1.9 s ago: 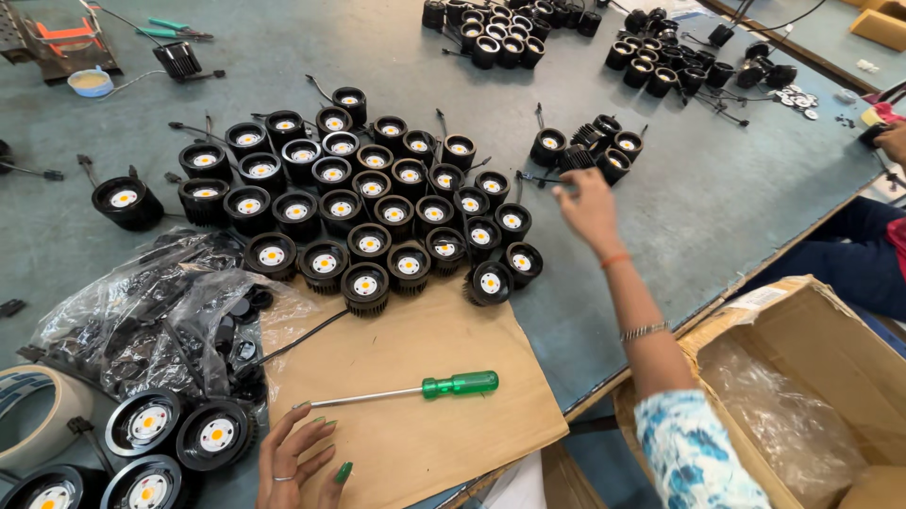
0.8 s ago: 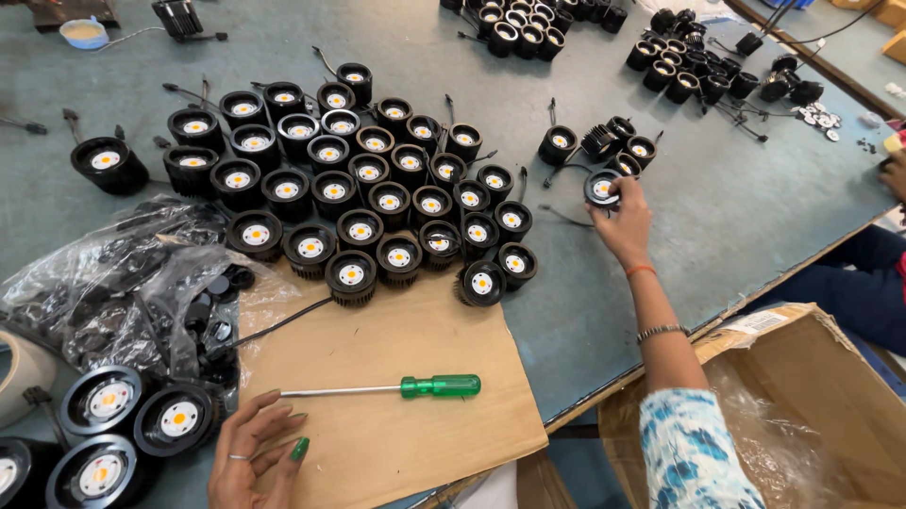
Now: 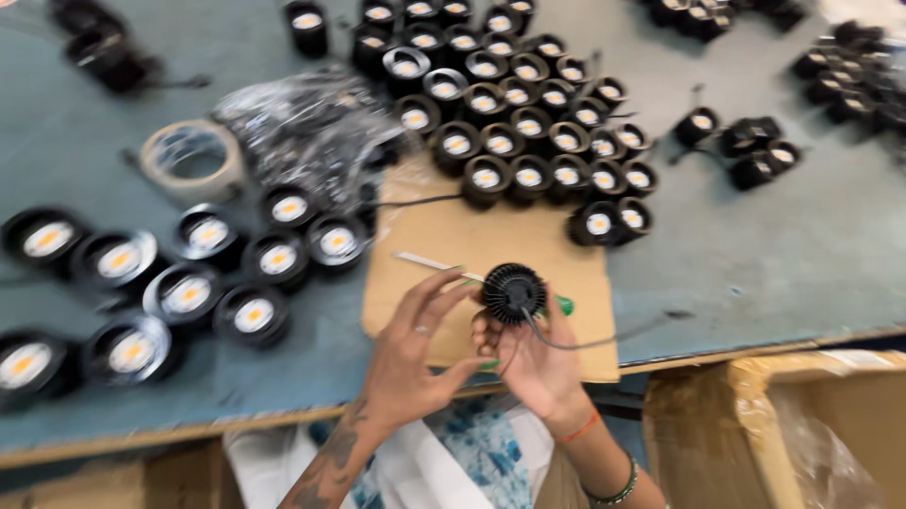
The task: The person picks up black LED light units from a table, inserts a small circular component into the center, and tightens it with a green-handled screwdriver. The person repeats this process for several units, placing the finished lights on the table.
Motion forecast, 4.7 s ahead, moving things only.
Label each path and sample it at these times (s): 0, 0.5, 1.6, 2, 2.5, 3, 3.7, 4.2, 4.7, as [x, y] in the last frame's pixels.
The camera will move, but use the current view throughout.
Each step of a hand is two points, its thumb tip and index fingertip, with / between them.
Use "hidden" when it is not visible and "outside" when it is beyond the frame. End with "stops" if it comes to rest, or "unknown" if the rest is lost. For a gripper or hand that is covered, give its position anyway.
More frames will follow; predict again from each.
black LED light unit: [512, 293] [440, 348] [450, 343] [453, 340] [455, 342] [454, 345] [450, 335] stops
left hand: [474, 358]/[464, 288] [442, 388]/[425, 314] [471, 372]/[442, 310] [461, 371]/[448, 310] [459, 373]/[454, 322] [456, 370]/[464, 346] [446, 359]/[459, 338] stops
right hand: [552, 284]/[480, 293] [480, 321]/[439, 369] [458, 317]/[462, 310] [471, 360]/[466, 349] [471, 382]/[461, 369] [460, 400]/[458, 380] [432, 267]/[427, 255] [390, 237]/[387, 225] [509, 263]/[513, 262]

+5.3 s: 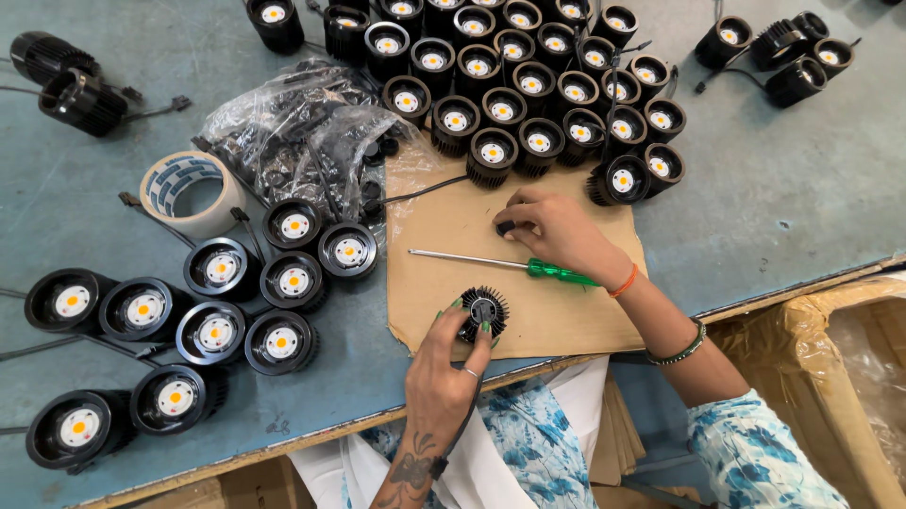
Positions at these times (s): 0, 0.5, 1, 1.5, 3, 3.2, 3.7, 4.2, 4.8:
black LED light unit: [480, 314] [490, 307] [490, 309] [489, 311] [484, 313] [482, 312] [482, 319] [467, 330] [473, 329]
green-handled screwdriver: [521, 266] [521, 266] [521, 266] [521, 266] [605, 258] [612, 247] [531, 304] [506, 325] [503, 327]
small black round cap: [505, 228] [512, 287] [500, 301] [501, 302] [493, 305] [493, 304] [480, 317] [455, 331] [471, 327]
left hand: [478, 347]/[485, 328] [494, 343]/[497, 330] [499, 339]/[499, 327] [501, 346]/[493, 337] [488, 352]/[488, 312] [490, 336]/[489, 314] [475, 328]/[480, 298] [440, 347]/[456, 313] [460, 342]/[473, 311]
right hand: [509, 240]/[499, 224] [522, 298]/[505, 278] [514, 313]/[497, 291] [511, 309]/[497, 291] [560, 253]/[550, 294] [575, 251]/[563, 290] [513, 342]/[499, 297] [494, 356]/[482, 312] [502, 357]/[490, 330]

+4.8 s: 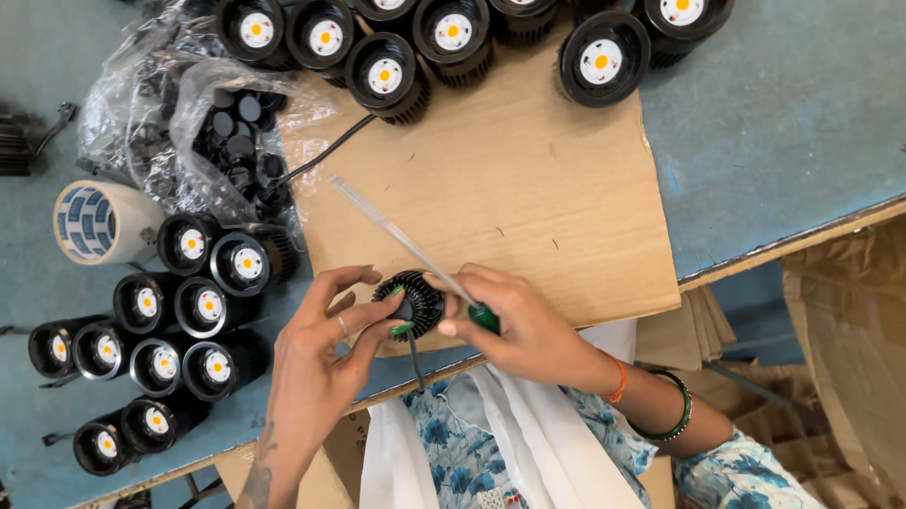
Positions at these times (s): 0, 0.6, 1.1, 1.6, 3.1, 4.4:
black LED light unit: [409, 304] [416, 291] [439, 273] [447, 269] [446, 271] [453, 255]
green-handled screwdriver: [456, 288] [524, 256] [473, 253] [536, 251] [560, 240] [552, 195]
small black round cap: [402, 305] hidden hidden hidden hidden [457, 249]
left hand: [392, 324]/[399, 289] [422, 300]/[425, 270] [451, 282]/[446, 244] [453, 279]/[449, 253] [453, 281]/[445, 253] [463, 287]/[404, 190]
right hand: [451, 328]/[439, 296] [463, 283]/[475, 306] [433, 281]/[476, 286] [507, 255]/[528, 276] [534, 213]/[537, 263] [550, 154]/[549, 220]

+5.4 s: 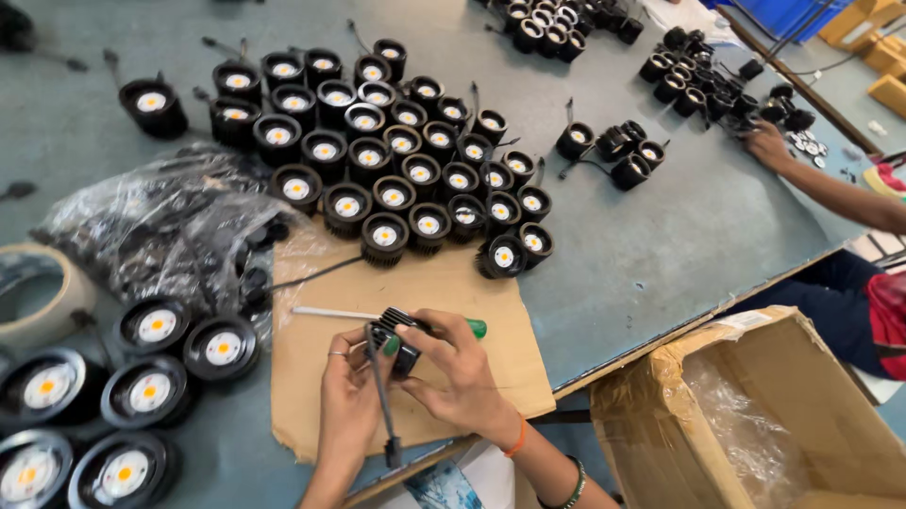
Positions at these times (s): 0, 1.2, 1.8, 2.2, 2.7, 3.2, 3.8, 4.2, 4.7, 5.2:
black LED light unit: [396, 342] [454, 276] stops
black LED light unit: [630, 171] [629, 169] [632, 230] [490, 333] [370, 405] [375, 413] [380, 420] [388, 426] [381, 412] [379, 410]
left hand: [389, 352]/[378, 329] [388, 356]/[382, 350] [394, 362]/[395, 354] [447, 402]/[430, 335] [393, 434]/[338, 385] [397, 442]/[352, 390] [394, 445]/[353, 393] [396, 447]/[357, 393] [401, 437]/[348, 384] [396, 432]/[342, 385]
right hand: [399, 382]/[402, 320] [611, 169]/[633, 155] [661, 232]/[648, 223] [524, 340]/[497, 320] [405, 385]/[390, 383] [407, 390]/[395, 382] [414, 416]/[386, 415] [413, 418]/[386, 416] [434, 394]/[426, 388] [438, 382]/[429, 382]

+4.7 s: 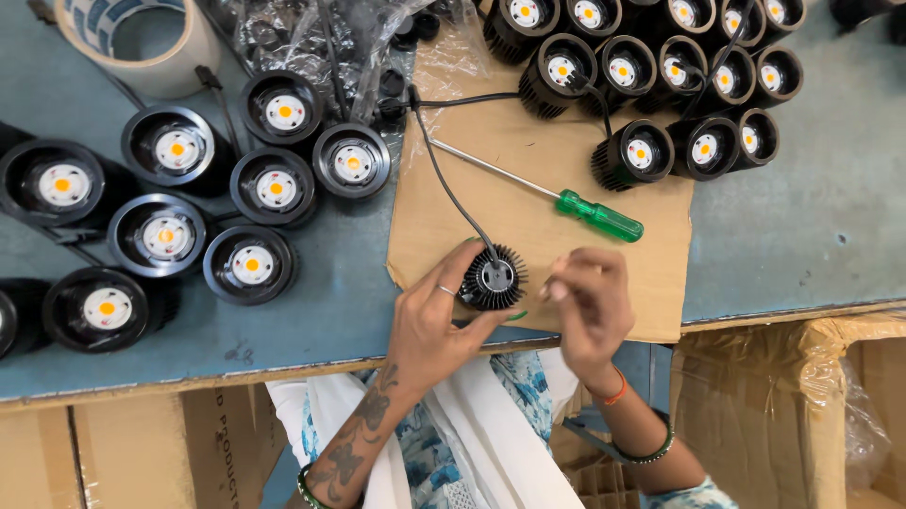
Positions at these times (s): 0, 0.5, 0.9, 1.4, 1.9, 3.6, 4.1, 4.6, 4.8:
black LED light unit: [490, 277] [487, 275] [487, 279] [486, 282] [557, 271] outside stops
left hand: [512, 312]/[474, 242] [510, 307]/[466, 239] [514, 313]/[469, 244] [494, 311]/[478, 254] [498, 329]/[474, 257] unknown
right hand: [556, 281]/[554, 273] [561, 269]/[553, 265] [557, 270]/[550, 268] [541, 287]/[540, 260] [528, 291]/[595, 238] outside outside outside outside

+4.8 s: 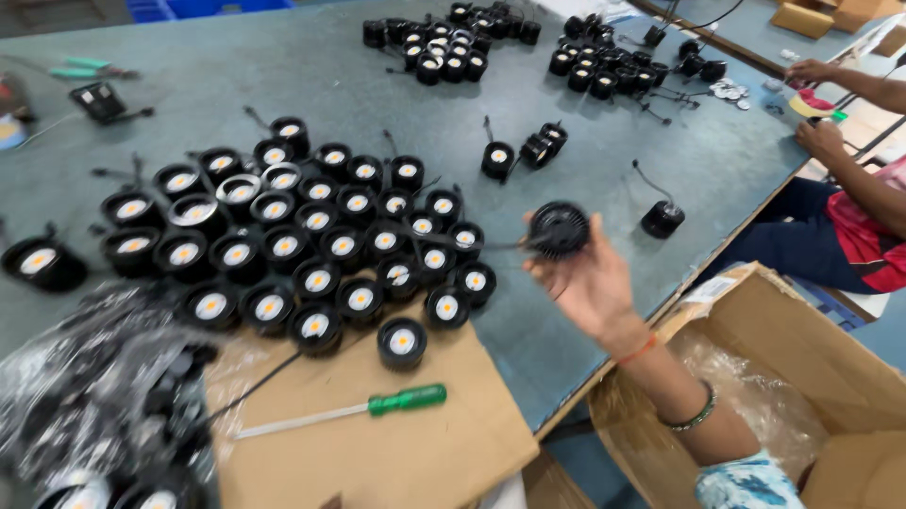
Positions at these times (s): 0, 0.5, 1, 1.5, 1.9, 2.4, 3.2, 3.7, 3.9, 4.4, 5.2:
black LED light unit: [558, 230] [357, 442] outside outside outside [352, 507] [355, 500] [358, 499] [361, 493] [356, 490] [357, 497]
left hand: [368, 474]/[364, 463] outside outside outside/[317, 478] outside/[313, 486] outside/[324, 480] outside/[331, 485] outside/[361, 501] outside/[365, 500] outside/[358, 498] outside/[358, 505]
right hand: [598, 217]/[540, 217] [391, 418]/[322, 446] outside/[341, 488] outside/[329, 447] [330, 495]/[319, 432] [395, 486]/[382, 473] outside outside [406, 466]/[374, 474] [199, 393]/[193, 384] [434, 454]/[419, 436]

